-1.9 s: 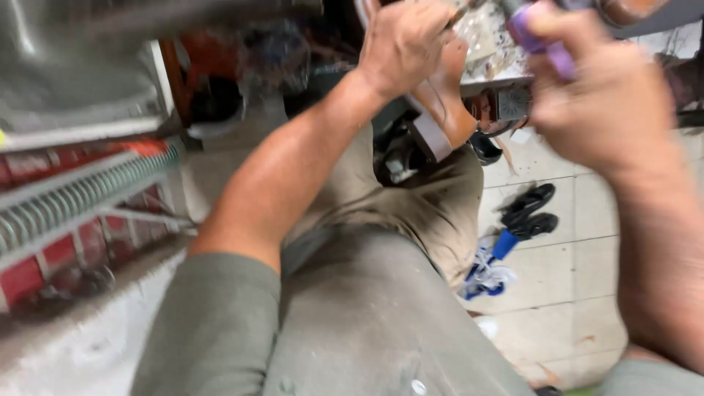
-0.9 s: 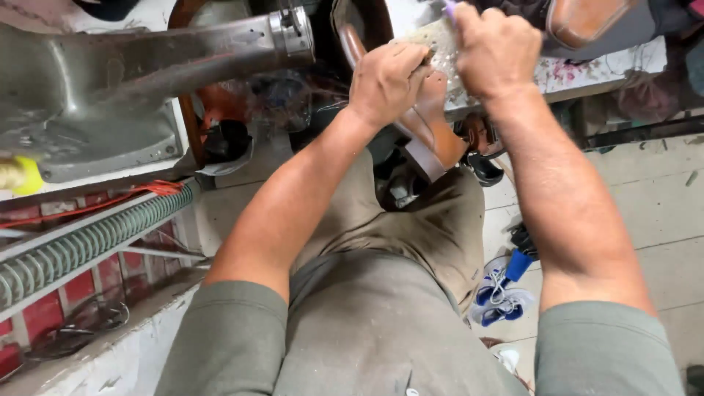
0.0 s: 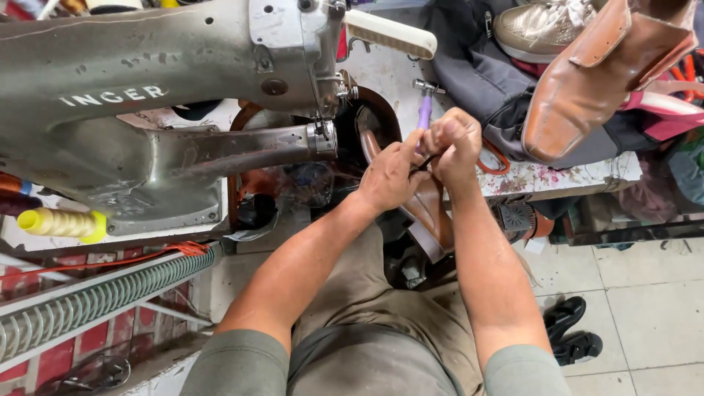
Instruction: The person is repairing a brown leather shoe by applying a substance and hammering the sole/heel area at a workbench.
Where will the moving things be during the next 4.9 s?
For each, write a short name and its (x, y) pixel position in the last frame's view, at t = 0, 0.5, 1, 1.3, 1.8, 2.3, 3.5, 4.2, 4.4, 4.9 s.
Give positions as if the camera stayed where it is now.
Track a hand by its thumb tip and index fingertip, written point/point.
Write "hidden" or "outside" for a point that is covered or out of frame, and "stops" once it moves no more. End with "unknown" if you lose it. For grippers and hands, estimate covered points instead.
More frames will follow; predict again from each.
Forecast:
brown leather shoe with eyelet flaps: (418, 201) (418, 203) (403, 211) (383, 267) (353, 281) (363, 310) (359, 292) (414, 231) (415, 219) (419, 217)
thin metal punch: (422, 164) hidden hidden hidden hidden hidden hidden hidden hidden (460, 192)
pitted translucent plastic block: (425, 177) (425, 177) (425, 177) (425, 177) (425, 177) (425, 177) (425, 177) (425, 177) (420, 172) (443, 171)
left hand: (425, 176)/(420, 128) (421, 177)/(418, 137) (410, 209)/(402, 170) (371, 264)/(378, 233) (338, 297)/(354, 273) (349, 274)/(357, 251) (382, 304)/(379, 289) (410, 211)/(399, 206) (417, 194)/(405, 187) (421, 191)/(407, 177)

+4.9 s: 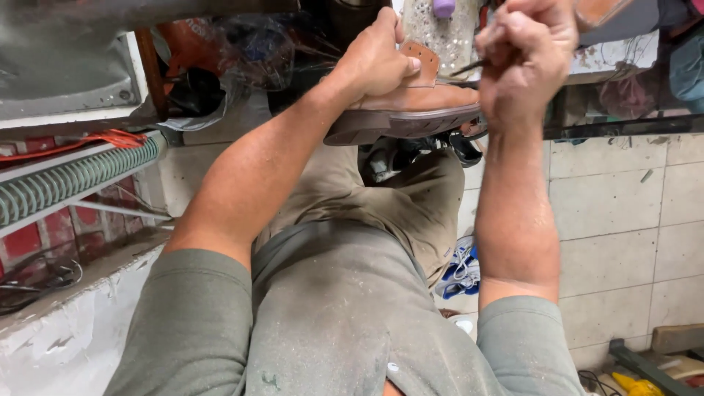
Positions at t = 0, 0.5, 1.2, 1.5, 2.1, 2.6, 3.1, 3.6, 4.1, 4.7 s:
brown leather shoe with eyelet flaps: (407, 101) (398, 99) (418, 97) (412, 98) (412, 100) (407, 100) (405, 98) (416, 101) (424, 104) (423, 106)
purple-handled hammer: (443, 6) (443, 6) (443, 6) (464, 36) (502, 92) (489, 78) (495, 79) (555, 118) (536, 150) (523, 139)
thin metal punch: (466, 68) (438, 57) (450, 38) (435, 39) (432, 33) hidden hidden hidden (459, 47) (469, 41)
left hand: (413, 65)/(396, 44) (416, 55)/(423, 44) (433, 53)/(432, 54) (416, 60)/(412, 56) (435, 46)/(429, 56) (429, 45)/(425, 55) (434, 40)/(422, 44) (436, 53)/(436, 55) (471, 82)/(442, 55) (499, 102)/(457, 52)
right hand: (505, 21)/(514, 18) (459, 55)/(447, 44) outside outside (446, 68)/(476, 71) (440, 69)/(476, 62) (440, 68)/(480, 63) (503, 47)/(520, 38) (521, 120)/(548, 78) (519, 107)/(523, 62)

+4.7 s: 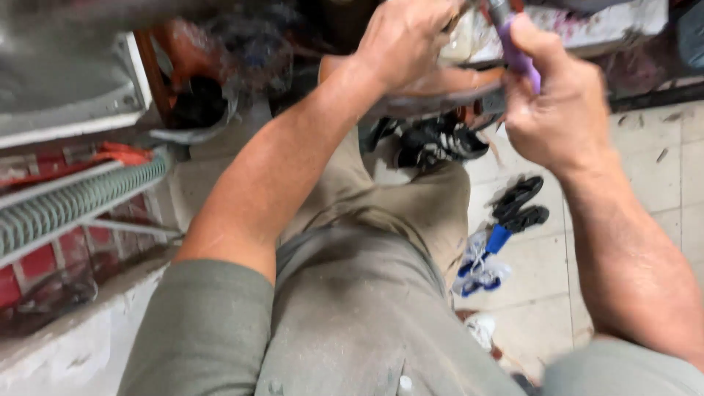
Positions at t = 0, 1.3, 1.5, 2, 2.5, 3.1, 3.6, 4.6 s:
brown leather shoe with eyelet flaps: (418, 88) (413, 89) (402, 91) (410, 86) (404, 79) (406, 82) (403, 83) (413, 90)
purple-handled hammer: (515, 46) (534, 51) (467, 25) (450, 23) (452, 20) (452, 18) (451, 19) (492, 28)
thin metal punch: (458, 15) hidden hidden hidden (414, 23) hidden hidden outside
left hand: (496, 74)/(447, 28) (484, 87)/(419, 72) (436, 37)/(435, 41) (445, 17)/(425, 38) (404, 5)/(390, 24) (423, 0)/(387, 29) (425, 14)/(409, 22) (428, 19)/(421, 19)
right hand: (517, 74)/(515, 26) (486, 44)/(522, 68) (432, 53)/(461, 44) (437, 40)/(452, 40) (425, 55)/(450, 44) (429, 57)/(452, 41) (428, 54)/(452, 29) (526, 46)/(523, 9)

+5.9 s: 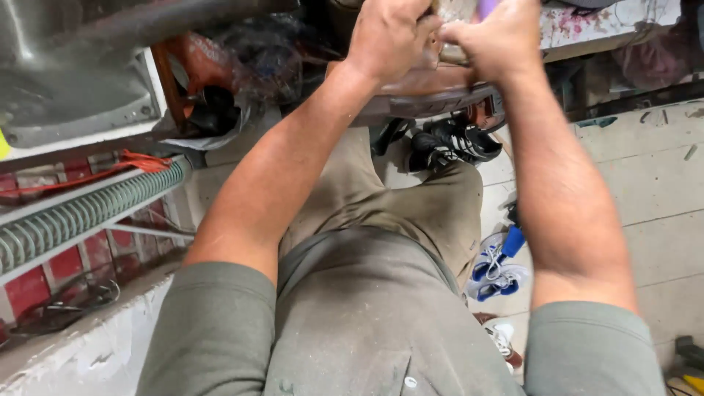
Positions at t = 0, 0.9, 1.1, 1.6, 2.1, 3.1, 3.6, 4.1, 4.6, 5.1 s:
brown leather shoe with eyelet flaps: (420, 86) (412, 72) (413, 74) (417, 81) (425, 82) (421, 78) (421, 79) (414, 78) (420, 74) (421, 75)
purple-handled hammer: (486, 8) (464, 6) (463, 4) (465, 5) (525, 2) (515, 13) (461, 11) (463, 7) (463, 7) (468, 8)
thin metal punch: hidden (406, 14) (407, 17) (420, 1) (446, 8) hidden hidden hidden (414, 21) (422, 20)
left hand: (439, 16)/(427, 24) outside/(383, 18) outside/(380, 22) (433, 9)/(420, 20) (440, 21)/(428, 28) (454, 30)/(430, 16) (431, 10)/(412, 32) outside/(397, 21) outside/(402, 25) outside/(390, 26)
right hand: (447, 30)/(474, 19) (431, 39)/(458, 22) (430, 40)/(456, 11) (431, 39)/(452, 15) (537, 17)/outside (455, 33)/(498, 18) (431, 45)/(451, 39) (421, 49)/(452, 34) (430, 51)/(455, 23) (441, 56)/(457, 9)

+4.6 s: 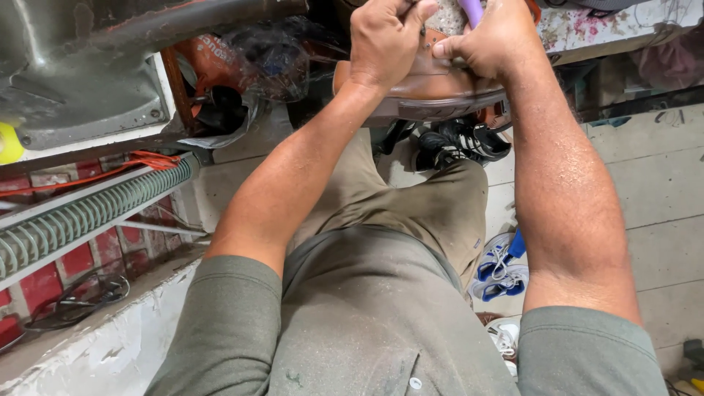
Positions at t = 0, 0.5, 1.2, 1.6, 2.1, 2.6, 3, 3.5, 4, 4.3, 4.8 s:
brown leather shoe with eyelet flaps: (427, 79) (428, 80) (435, 88) (437, 88) (439, 90) (438, 88) (436, 92) (433, 87) (437, 88) (436, 93) (490, 216)
purple-handled hammer: (472, 11) (476, 13) (480, 18) (569, 14) (514, 32) (585, 53) (565, 18) outside stops
thin metal punch: (421, 26) (429, 25) (447, 17) (450, 16) (459, 3) (452, 12) (446, 19) (439, 28) hidden hidden hidden
left hand: (432, 4)/(410, 30) outside/(397, 31) (455, 17)/(439, 21) (457, 16)/(437, 28) (456, 21)/(442, 28) (453, 23)/(442, 26) (450, 31)/(440, 36) (439, 38)/(436, 10) (437, 48)/(429, 6) (434, 52)/(406, 3) (403, 229)/(423, 219)
right hand: (438, 55)/(463, 27) (448, 61)/(465, 13) (450, 54)/(470, 14) (584, 34)/outside (546, 51)/(540, 31) (553, 58)/(548, 32) (549, 17)/(564, 30) outside (535, 24)/(566, 36) (493, 97)/(500, 101) (539, 231)/(572, 176)

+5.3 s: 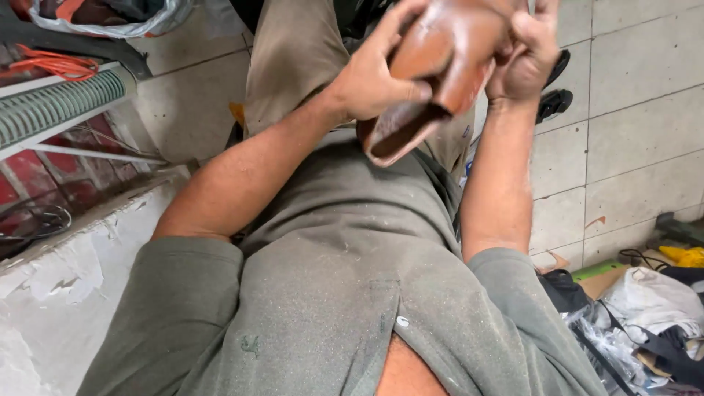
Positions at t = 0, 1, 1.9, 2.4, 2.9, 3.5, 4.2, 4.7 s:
brown leather shoe with eyelet flaps: (445, 66) (517, 33) outside hidden hidden hidden hidden hidden
brown leather shoe: hidden hidden hidden hidden hidden outside (470, 59) outside
left hand: (431, 94)/(430, 7) (463, 34)/(499, 7) (466, 44)/outside unknown
right hand: (513, 24)/outside (538, 80)/(556, 67) outside unknown

